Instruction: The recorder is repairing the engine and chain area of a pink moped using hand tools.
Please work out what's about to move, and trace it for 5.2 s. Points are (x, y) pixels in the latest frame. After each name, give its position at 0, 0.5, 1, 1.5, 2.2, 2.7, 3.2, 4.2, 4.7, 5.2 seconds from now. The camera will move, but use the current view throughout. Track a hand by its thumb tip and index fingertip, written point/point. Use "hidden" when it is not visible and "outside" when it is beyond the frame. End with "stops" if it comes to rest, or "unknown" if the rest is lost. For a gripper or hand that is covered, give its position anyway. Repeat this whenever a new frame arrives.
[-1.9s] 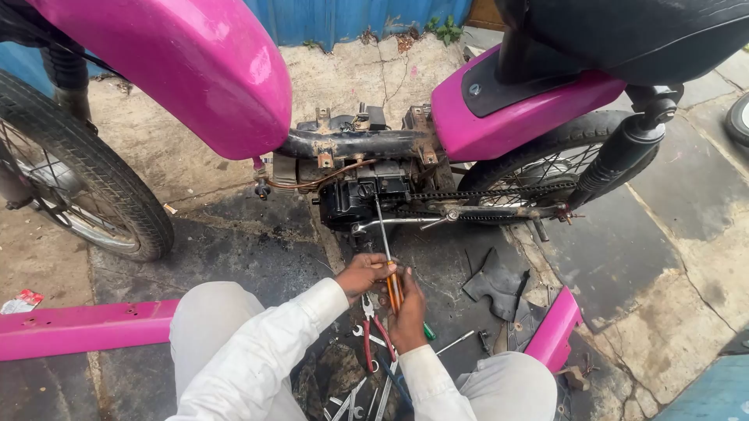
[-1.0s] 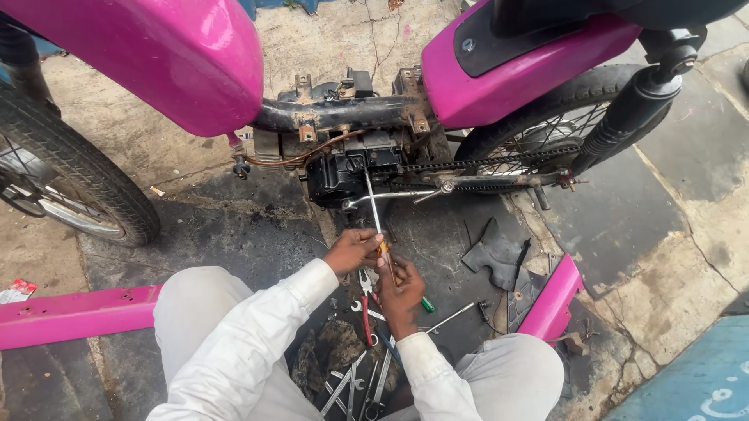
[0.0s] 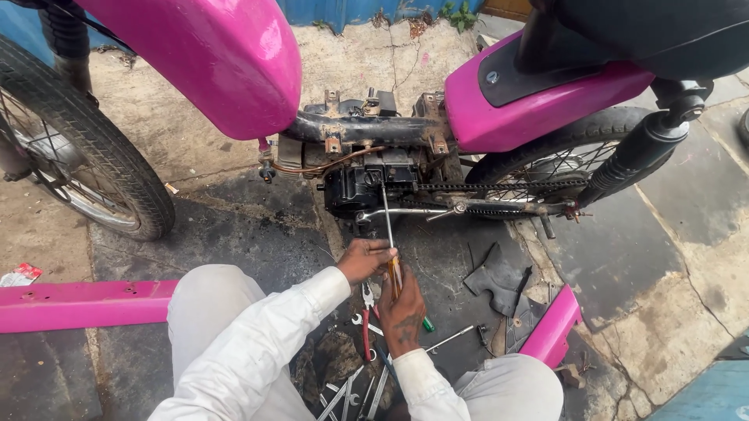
right hand: (389, 277)/(406, 264) (402, 271)/(391, 273) (379, 278)/(414, 261) (384, 279)/(403, 262) (401, 273)/(385, 273) (379, 284)/(403, 267) (383, 276)/(391, 262) (381, 287)/(401, 272) (383, 279)/(392, 268) (403, 274)/(383, 271)

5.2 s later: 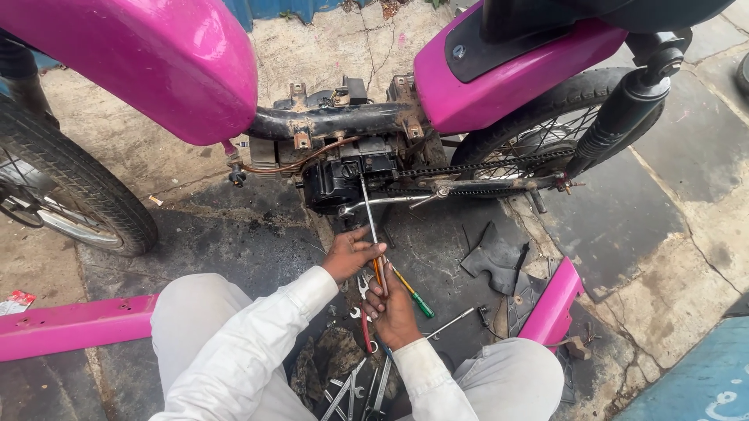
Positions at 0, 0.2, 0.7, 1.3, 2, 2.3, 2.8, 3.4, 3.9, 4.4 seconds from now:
left hand: (383, 248)/(369, 227) (380, 246)/(372, 229) (384, 245)/(370, 225) (382, 245)/(368, 222) (384, 244)/(368, 221) (383, 243)/(367, 220) (382, 245)/(370, 223) (387, 242)/(386, 240) stops
right hand: (390, 265)/(370, 264) (385, 264)/(371, 273) (373, 273)/(392, 257) (385, 266)/(371, 265) (372, 273)/(388, 258) (373, 270)/(381, 258) (386, 266)/(371, 267) (377, 276)/(393, 256) (375, 270)/(385, 256) (384, 264)/(373, 269)

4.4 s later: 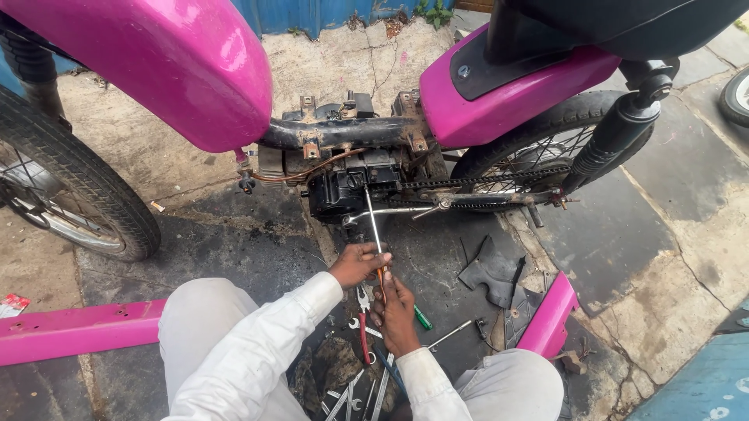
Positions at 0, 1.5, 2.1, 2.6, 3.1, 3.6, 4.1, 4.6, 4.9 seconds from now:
right hand: (386, 275)/(375, 280) (379, 278)/(371, 276) (372, 292)/(393, 268) (374, 285)/(392, 268) (385, 278)/(373, 280) (368, 287)/(396, 268) (379, 283)/(392, 269) (388, 278)/(376, 279) (395, 273)/(376, 275)

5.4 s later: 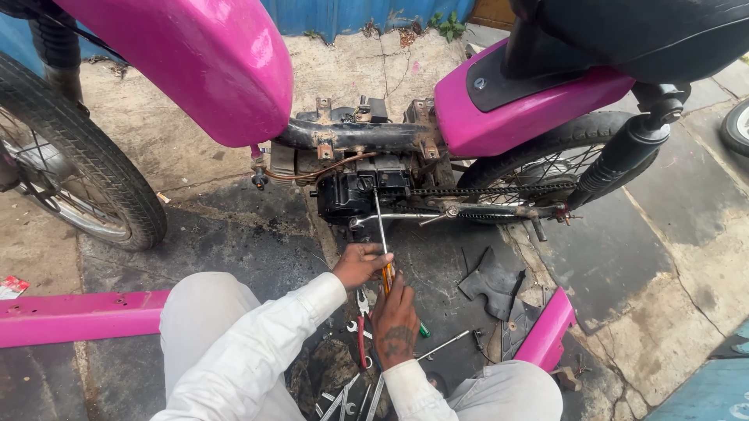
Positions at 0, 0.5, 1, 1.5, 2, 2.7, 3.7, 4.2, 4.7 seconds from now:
right hand: (383, 291)/(401, 275) (384, 284)/(388, 276) (394, 278)/(379, 280) (382, 291)/(399, 274) (387, 281)/(391, 278) (397, 276)/(375, 278) (382, 284)/(386, 276) (394, 278)/(372, 274) (380, 287)/(400, 269)

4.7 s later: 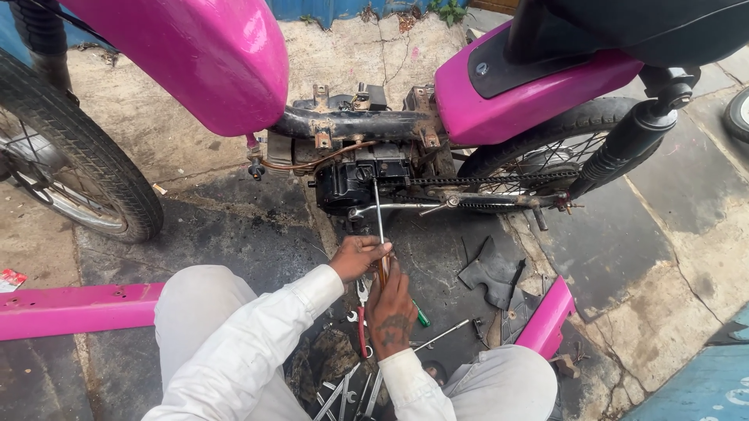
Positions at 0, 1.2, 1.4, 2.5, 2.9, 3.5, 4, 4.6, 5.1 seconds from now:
right hand: (377, 279)/(396, 260) (380, 269)/(379, 272) (378, 279)/(398, 260) (393, 268)/(372, 267) (366, 278)/(398, 260) (378, 276)/(396, 262) (382, 272)/(374, 263) (390, 268)/(373, 271) (375, 278)/(394, 263)

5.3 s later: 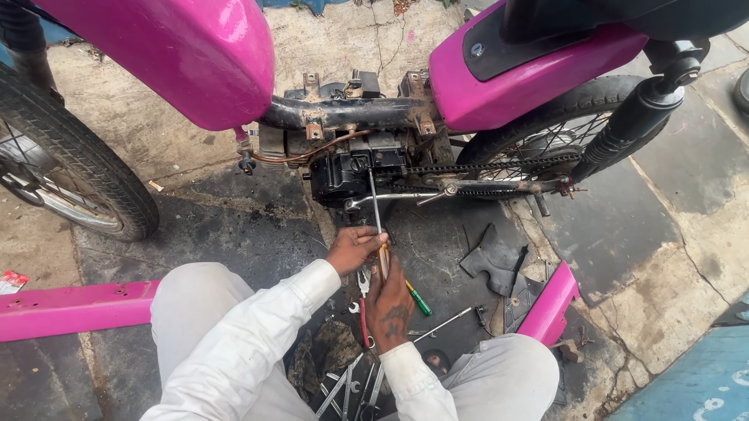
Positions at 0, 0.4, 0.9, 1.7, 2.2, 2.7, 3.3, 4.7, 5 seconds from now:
right hand: (376, 269)/(394, 254) (379, 266)/(377, 257) (393, 262)/(375, 261) (376, 272)/(396, 257) (379, 267)/(381, 254) (388, 261)/(367, 257) (378, 277)/(397, 256) (367, 273)/(398, 252) (375, 273)/(395, 253)

